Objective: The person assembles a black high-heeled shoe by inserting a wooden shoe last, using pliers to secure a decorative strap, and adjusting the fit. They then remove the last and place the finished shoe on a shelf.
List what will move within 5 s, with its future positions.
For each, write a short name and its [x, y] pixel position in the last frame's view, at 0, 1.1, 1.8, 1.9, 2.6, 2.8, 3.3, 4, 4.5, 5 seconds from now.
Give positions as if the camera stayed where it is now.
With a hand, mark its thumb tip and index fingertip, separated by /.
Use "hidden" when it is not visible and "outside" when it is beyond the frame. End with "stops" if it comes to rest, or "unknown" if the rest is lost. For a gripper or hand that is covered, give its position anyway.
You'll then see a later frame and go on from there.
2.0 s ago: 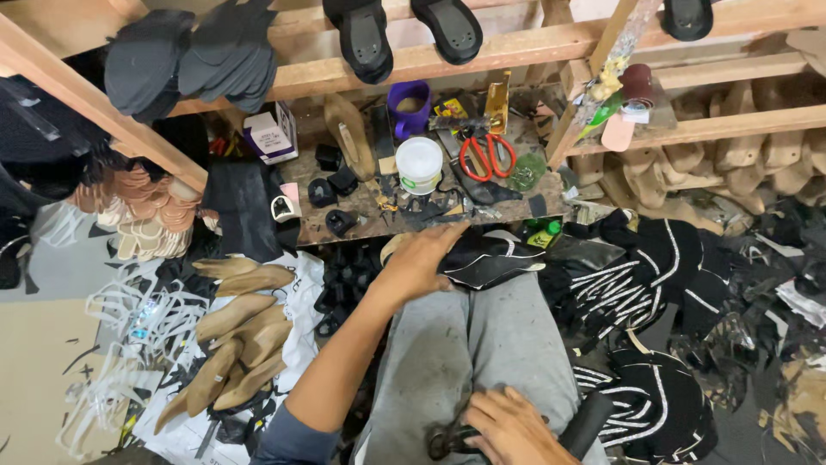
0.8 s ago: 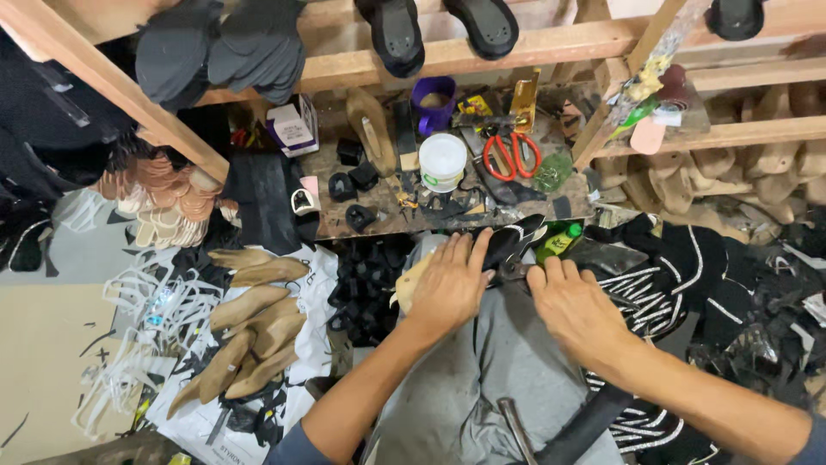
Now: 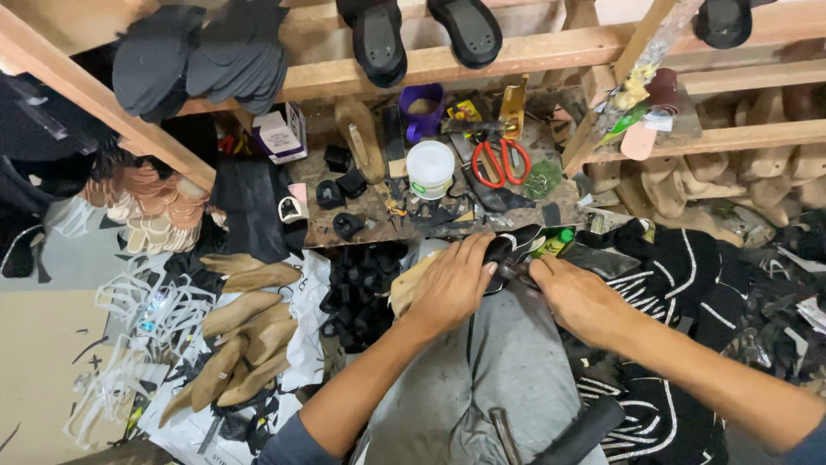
black pointed shoe on a wooden last: [475, 260] [482, 268] [491, 292] [495, 283] [496, 282] [490, 284] [490, 288] [500, 288] [495, 290] [526, 298]
black metal lasting pliers: [519, 274] [524, 313] [472, 461] stops
cobbler's hammer with black handle: [570, 442] [570, 442] [632, 405] [658, 352] [581, 298] [568, 328] [546, 318] [641, 312] [605, 331] hidden
left hand: [498, 262]/[494, 227] [515, 257]/[499, 236] [474, 327]/[491, 269] [474, 317]/[493, 265] [480, 310]/[482, 278] [478, 309]/[490, 270] [471, 328]/[476, 262] [473, 326]/[472, 263] [475, 332]/[471, 257] [521, 359]/[482, 228]
right hand: [541, 294]/[543, 275] [520, 336]/[534, 336] [660, 438]/[652, 408] [660, 389]/[664, 362] [546, 331]/[550, 346] [541, 339]/[553, 340] [532, 349]/[543, 332] [604, 321]/[593, 333] [583, 345]/[589, 356] [539, 357]/[561, 334]

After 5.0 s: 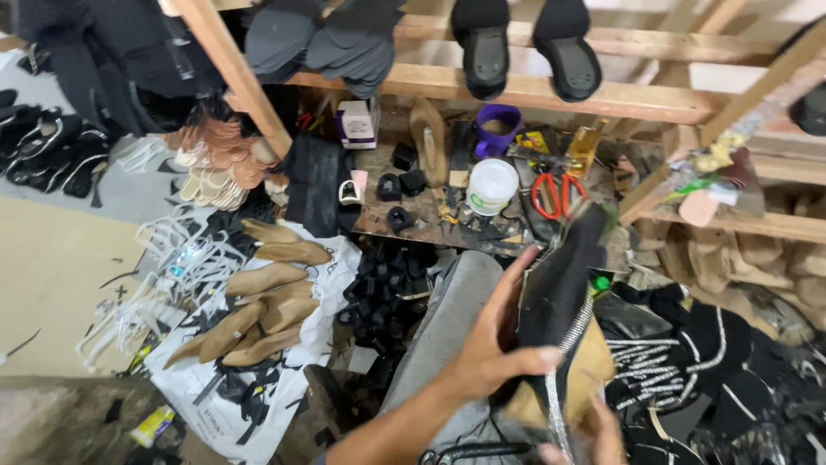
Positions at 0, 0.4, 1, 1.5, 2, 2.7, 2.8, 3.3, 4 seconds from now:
black pointed shoe on a wooden last: [559, 323] [492, 329] [501, 317] [508, 317] [517, 272] [582, 276] [585, 284] [580, 286] [569, 294]
black metal lasting pliers: [471, 452] [471, 452] [471, 452] [471, 452] [471, 452] [614, 352] [665, 317] [636, 276] [644, 339]
left hand: [558, 362]/[542, 254] [422, 226]/[522, 228] [442, 234]/[518, 243] [462, 261]/[484, 247] [532, 253]/[528, 226] [599, 268]/[604, 232] [595, 271]/[608, 236] [591, 283]/[602, 251] [580, 285]/[591, 254]
right hand: [553, 380]/[577, 365] [500, 433]/[545, 393] [499, 417]/[549, 358] [568, 382]/[498, 392] outside/[545, 456] [594, 361]/[595, 366] [612, 322]/[641, 318] [604, 280]/[624, 273] [626, 319]/[613, 338]

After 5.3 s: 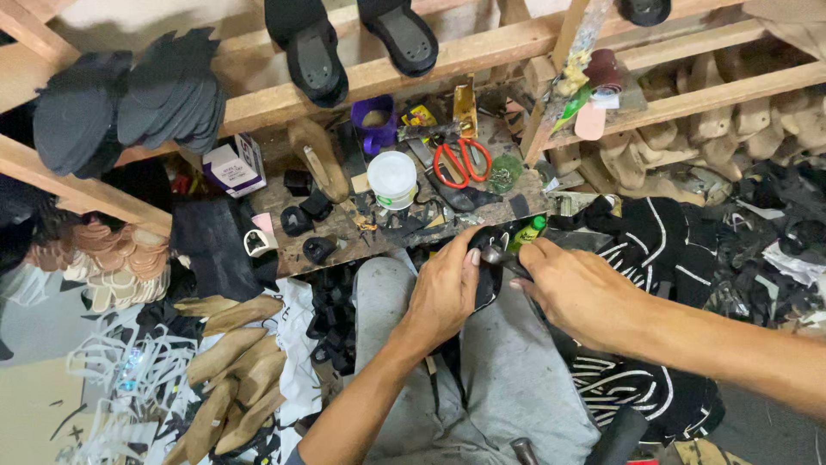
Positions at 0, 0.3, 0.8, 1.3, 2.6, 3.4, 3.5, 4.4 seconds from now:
black pointed shoe on a wooden last: [478, 282] [472, 278] [475, 281] [472, 285] [456, 290] [477, 334] [477, 333] [468, 340]
black metal lasting pliers: [514, 265] [504, 255] [507, 259] [507, 262] [530, 448] hidden hidden outside
cobbler's hammer with black handle: [613, 442] [613, 442] [613, 442] [613, 442] hidden [554, 264] [534, 246] [511, 252]
left hand: [474, 252]/[480, 223] [473, 245]/[476, 222] [478, 247]/[484, 229] [476, 248]/[487, 232] [460, 225]/[473, 227] [462, 257]/[482, 260] [459, 259]/[476, 264] [458, 271]/[480, 267]
right hand: [529, 288]/[531, 263] [539, 283]/[535, 265] [544, 288]/[540, 270] [540, 292]/[536, 272] [563, 450]/[558, 435] [512, 288]/[503, 265] [491, 277]/[487, 255] [530, 266]/[532, 227]

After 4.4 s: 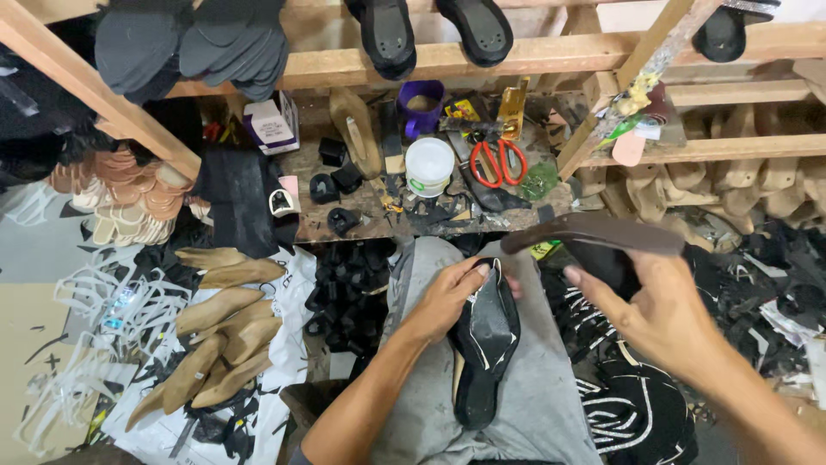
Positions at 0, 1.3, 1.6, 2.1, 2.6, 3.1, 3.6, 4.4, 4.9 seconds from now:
black pointed shoe on a wooden last: [485, 338] [484, 349] [473, 347] [497, 257] [502, 266] [485, 267] [482, 260] [488, 273] [485, 262]
black metal lasting pliers: [497, 462] hidden hidden [478, 447] [561, 348] [544, 228] [554, 242] [533, 285] [513, 258]
cobbler's hammer with black handle: [599, 252] [534, 314] [550, 461] outside stops
left hand: [488, 270]/[509, 269] [500, 296]/[503, 271] [481, 305]/[479, 286] [511, 237]/[503, 198] [481, 229]/[499, 207] [455, 236]/[466, 210] [458, 232]/[468, 204] [472, 252]/[484, 217] [464, 242]/[478, 209]
right hand: [572, 276]/[581, 238] [517, 333]/[520, 313] [559, 441]/[548, 420] [473, 443]/[469, 434] [524, 357]/[515, 329] [477, 255]/[506, 224] [510, 247]/[526, 242] [520, 305]/[535, 284] [531, 291]/[537, 268]

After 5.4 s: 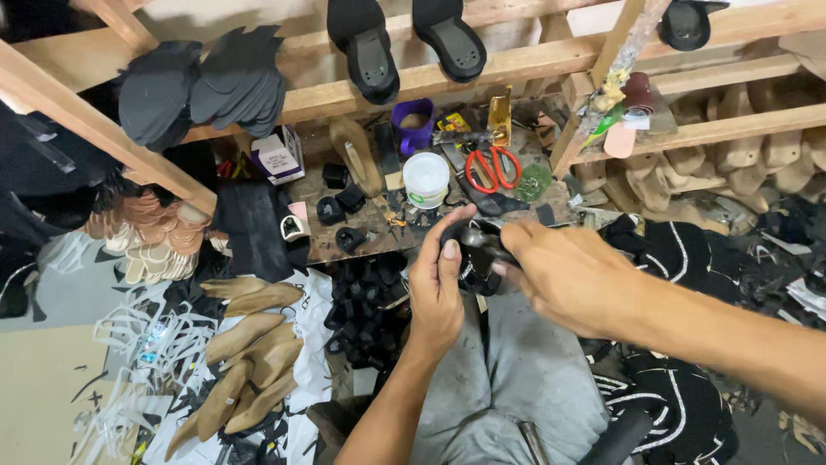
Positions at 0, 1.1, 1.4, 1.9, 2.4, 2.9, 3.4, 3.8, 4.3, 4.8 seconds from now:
black pointed shoe on a wooden last: [475, 258] [477, 266] [482, 272] [462, 276] [465, 284] [471, 283] [462, 288] [464, 292] [462, 294] [456, 296]
black metal lasting pliers: [494, 245] [523, 236] [516, 283] [488, 285] [489, 300] [522, 280] [513, 280] [491, 306] [488, 318] [481, 334]
left hand: [454, 241]/[464, 210] [458, 258]/[442, 198] [467, 269]/[452, 202] [449, 269]/[437, 206] [460, 283]/[450, 215] [453, 284]/[440, 212] [451, 289]/[436, 219] [451, 294]/[445, 226] [453, 298]/[447, 235] [447, 308]/[442, 249]
right hand: [512, 272]/[522, 249] [496, 260]/[501, 243] [531, 319]/[512, 299] [501, 304]/[501, 284] [515, 329]/[507, 308] [479, 309]/[495, 290] [494, 311]/[497, 299] [500, 337]/[507, 314] [486, 341]/[497, 320] [478, 351]/[492, 334]

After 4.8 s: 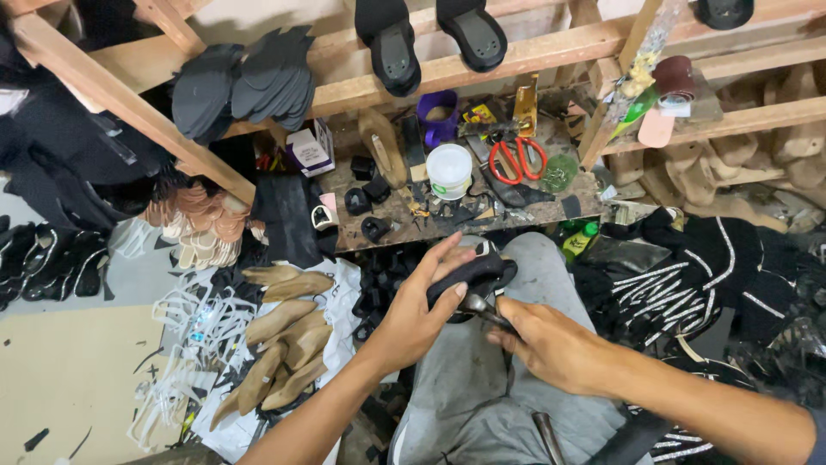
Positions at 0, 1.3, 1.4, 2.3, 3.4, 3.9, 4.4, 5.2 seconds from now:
black pointed shoe on a wooden last: [470, 279] [508, 315] [511, 316] [510, 322] [512, 329] [488, 333] [517, 285] [516, 281]
black metal lasting pliers: [493, 315] [482, 417] [482, 417] [482, 417] [482, 417] hidden hidden hidden
cobbler's hammer with black handle: [619, 446] [609, 423] [624, 368] [577, 307] [599, 343] hidden hidden hidden
left hand: [461, 290]/[457, 233] [473, 233]/[518, 263] [476, 231]/[520, 263] [475, 237]/[511, 259] [476, 237]/[518, 267] [451, 270]/[486, 277] [432, 191]/[495, 186] [426, 218]/[525, 205]
right hand: [493, 335]/[508, 319] [649, 444]/[637, 406] [624, 398]/[629, 366] [545, 307]/[559, 307] [560, 358]/[576, 334] [610, 377]/[616, 363] [531, 318]/[518, 302] [510, 335]/[551, 279]

